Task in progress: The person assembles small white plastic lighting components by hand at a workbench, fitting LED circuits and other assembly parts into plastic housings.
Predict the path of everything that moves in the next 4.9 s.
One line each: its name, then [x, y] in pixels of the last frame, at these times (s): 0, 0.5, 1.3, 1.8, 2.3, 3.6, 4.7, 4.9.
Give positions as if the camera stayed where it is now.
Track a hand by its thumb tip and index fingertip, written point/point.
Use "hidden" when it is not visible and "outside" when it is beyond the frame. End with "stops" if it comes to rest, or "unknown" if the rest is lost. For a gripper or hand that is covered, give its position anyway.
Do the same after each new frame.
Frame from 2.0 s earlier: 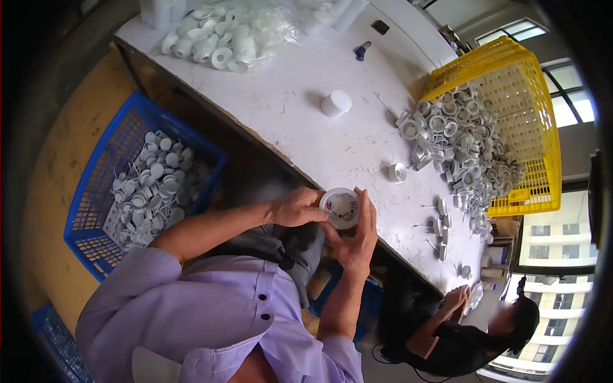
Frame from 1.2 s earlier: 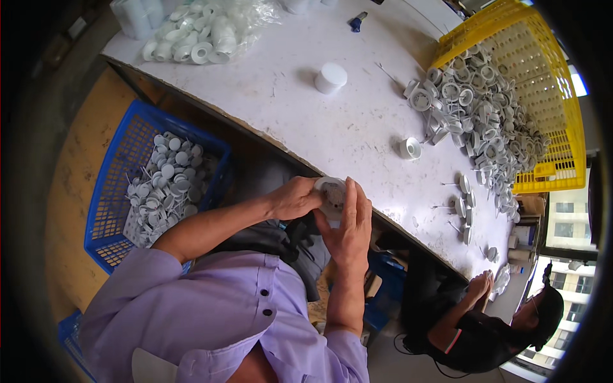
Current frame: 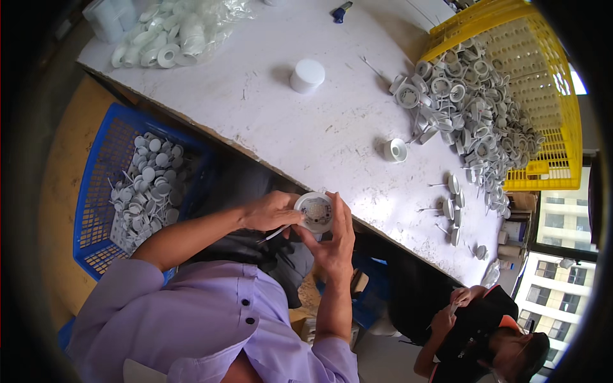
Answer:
white round LED housing with wire: [314, 213] [310, 201] [308, 202] [311, 191] [310, 197] [311, 199] [311, 204] [313, 204]
white plastic reflector cone: [397, 150] [400, 151] [404, 150] [399, 168] [320, 203] [310, 199] stops
left hand: [303, 217]/[307, 218] [300, 209]/[305, 211] [298, 209]/[303, 212] [301, 199]/[306, 201] [302, 207]/[307, 202] [300, 199]/[303, 196] [303, 202]/[300, 203] [307, 208]/[303, 208]
right hand: [302, 226]/[336, 192] [391, 155]/[410, 151] [396, 154]/[413, 147] [388, 177]/[410, 164] [313, 219]/[335, 186] [321, 200]/[325, 191] [322, 204]/[326, 199] [327, 208]/[331, 198]

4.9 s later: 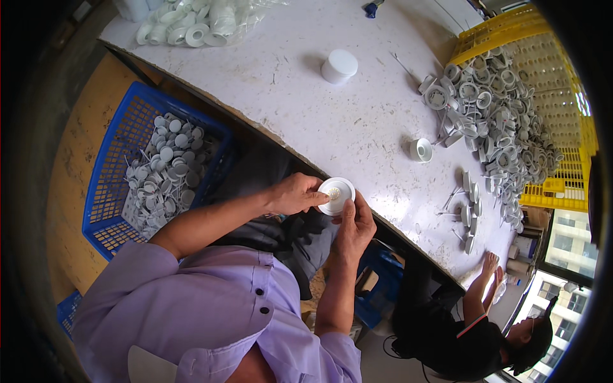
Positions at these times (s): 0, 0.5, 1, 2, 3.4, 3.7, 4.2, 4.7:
white round LED housing with wire: [336, 196] [347, 200] [448, 237] [467, 236] stops
white plastic reflector cone: [335, 195] [343, 200] [444, 237] [464, 236] hidden hidden hidden hidden
white round LED housing with wire: [453, 138] [453, 138] [453, 138] [453, 138] [386, 214] [365, 203] [344, 205] [340, 209]
left hand: [330, 200]/[325, 200] [337, 201]/[339, 201] [367, 228]/[368, 224] [331, 233]/[336, 232] [369, 238]/[394, 204] [350, 223]/[364, 199] [332, 206]/[352, 197] [331, 213]/[347, 206]
right hand: [349, 202]/[354, 193] [332, 214]/[362, 189] [436, 240]/[456, 234] [461, 238]/[475, 238] [351, 223]/[410, 206] [336, 229]/[396, 195] [324, 215]/[373, 188] [325, 217]/[362, 194]

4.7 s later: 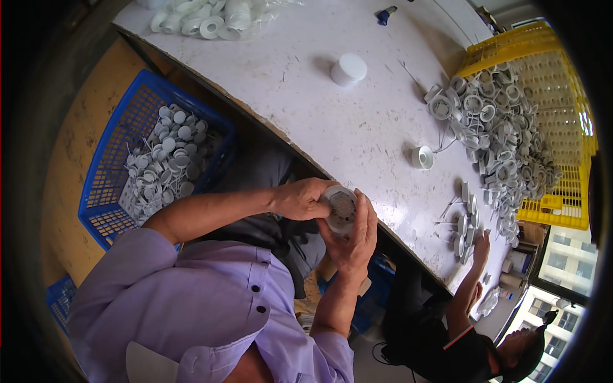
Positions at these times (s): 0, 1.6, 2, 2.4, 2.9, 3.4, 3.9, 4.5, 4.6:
white round LED housing with wire: [340, 209] [339, 197] [328, 200] [328, 199] [338, 188] [336, 192] stops
white plastic reflector cone: [424, 158] [424, 158] [426, 159] [432, 163] [340, 192] [334, 192] stops
left hand: [331, 212]/[348, 206] [330, 207]/[338, 203] [316, 209]/[323, 206] [319, 206]/[325, 204] [328, 199]/[333, 193] [327, 199]/[330, 194] [322, 193]/[327, 192] [328, 191]/[327, 191] [328, 191]/[327, 191]
right hand: [325, 216]/[363, 194] [339, 221]/[372, 188] [417, 162]/[438, 162] [423, 166]/[443, 164] [331, 210]/[357, 175] [346, 197]/[354, 183] [345, 195]/[348, 185] stops

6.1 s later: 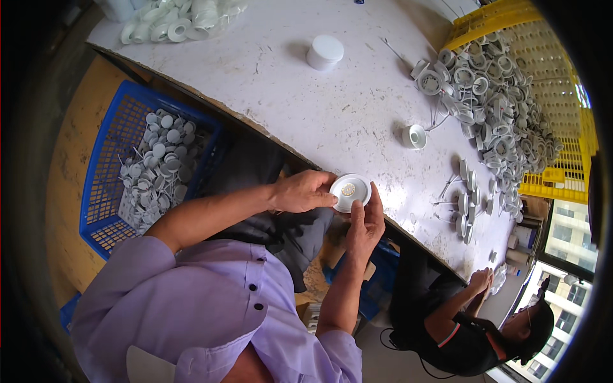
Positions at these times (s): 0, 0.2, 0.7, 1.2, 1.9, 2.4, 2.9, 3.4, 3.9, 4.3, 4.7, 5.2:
white round LED housing with wire: [351, 192] [347, 192] [342, 193] [342, 193] [344, 198] [343, 195] [343, 198] [343, 198] [342, 197] [341, 198] [338, 196] [379, 199]
white plastic reflector cone: [350, 192] [347, 192] [342, 193] [342, 193] [344, 197] [342, 195] [343, 197] [342, 198] [341, 197] [340, 197] [337, 196] [379, 199]
left hand: [337, 199]/[345, 193] [338, 193]/[341, 187] [335, 185]/[338, 180] [329, 197]/[337, 188] [330, 202]/[341, 189] [330, 201]/[336, 193] [330, 201]/[341, 187] [329, 203]/[339, 186] [330, 202]/[339, 187] [330, 203]/[339, 188] [329, 201]/[336, 193] [337, 205]/[343, 199]
right hand: [356, 202]/[370, 186] [354, 197]/[358, 185] [349, 197]/[355, 186] [353, 200]/[361, 190] [354, 197]/[357, 194] [358, 204]/[367, 193] [351, 199]/[356, 190] [347, 199]/[353, 190] [348, 200]/[351, 191] [349, 197]/[351, 190] [341, 213]/[374, 192] [362, 211]/[401, 190]

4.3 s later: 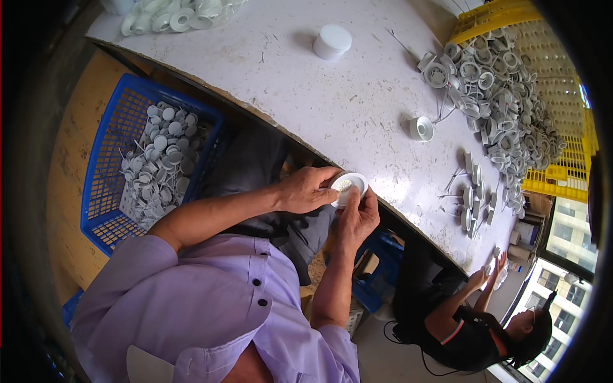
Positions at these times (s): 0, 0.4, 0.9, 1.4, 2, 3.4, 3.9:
white round LED housing with wire: [349, 190] [346, 187] [386, 191] [464, 184] [466, 179] stops
white plastic reflector cone: [348, 189] [345, 187] [386, 191] [465, 185] [467, 180] stops
white round LED housing with wire: hidden hidden hidden hidden hidden [436, 168] [358, 161]
left hand: [337, 194]/[346, 179] [336, 192]/[343, 184] [344, 197]/[349, 191] [335, 199]/[341, 194] [321, 207]/[328, 203] [413, 182]/[433, 133] [342, 165]/[350, 147]
right hand: [356, 189]/[358, 182] [349, 205]/[381, 184] [368, 203]/[408, 182] [455, 188]/[474, 183] [473, 188]/[485, 186] [454, 179]/[445, 164] [375, 175]/[385, 154]

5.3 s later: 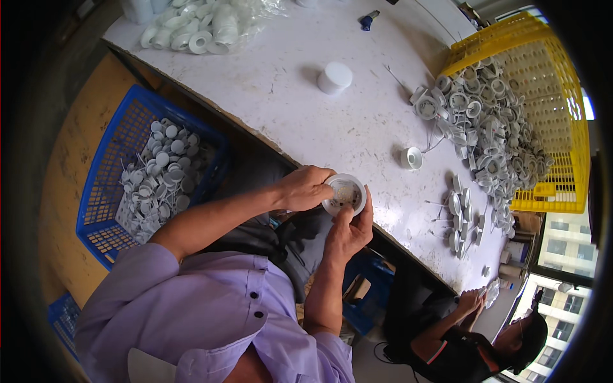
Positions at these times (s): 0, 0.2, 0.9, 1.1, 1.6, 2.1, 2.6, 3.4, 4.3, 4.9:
white round LED housing with wire: [343, 195] [345, 194] [329, 201] [327, 201] [326, 196] [333, 186] [330, 190] [330, 195] stops
white plastic reflector cone: [413, 158] [413, 158] [414, 160] [416, 161] [420, 165] [340, 192] [330, 192] [330, 195] stops
left hand: [328, 190]/[335, 184] [329, 194]/[340, 189] [318, 210]/[321, 204] [317, 209]/[318, 203] [320, 204]/[322, 199] [322, 196]/[329, 187] [321, 199]/[328, 187] [320, 197]/[327, 189] [317, 197]/[325, 188] [326, 203]/[328, 190]
right hand: [347, 207]/[363, 189] [350, 206]/[364, 188] [406, 161]/[427, 161] [406, 161]/[427, 159] [410, 171]/[433, 165] [327, 209]/[355, 173] [337, 200]/[348, 183] [340, 198]/[343, 188] [337, 198]/[342, 190] [340, 202]/[350, 194]

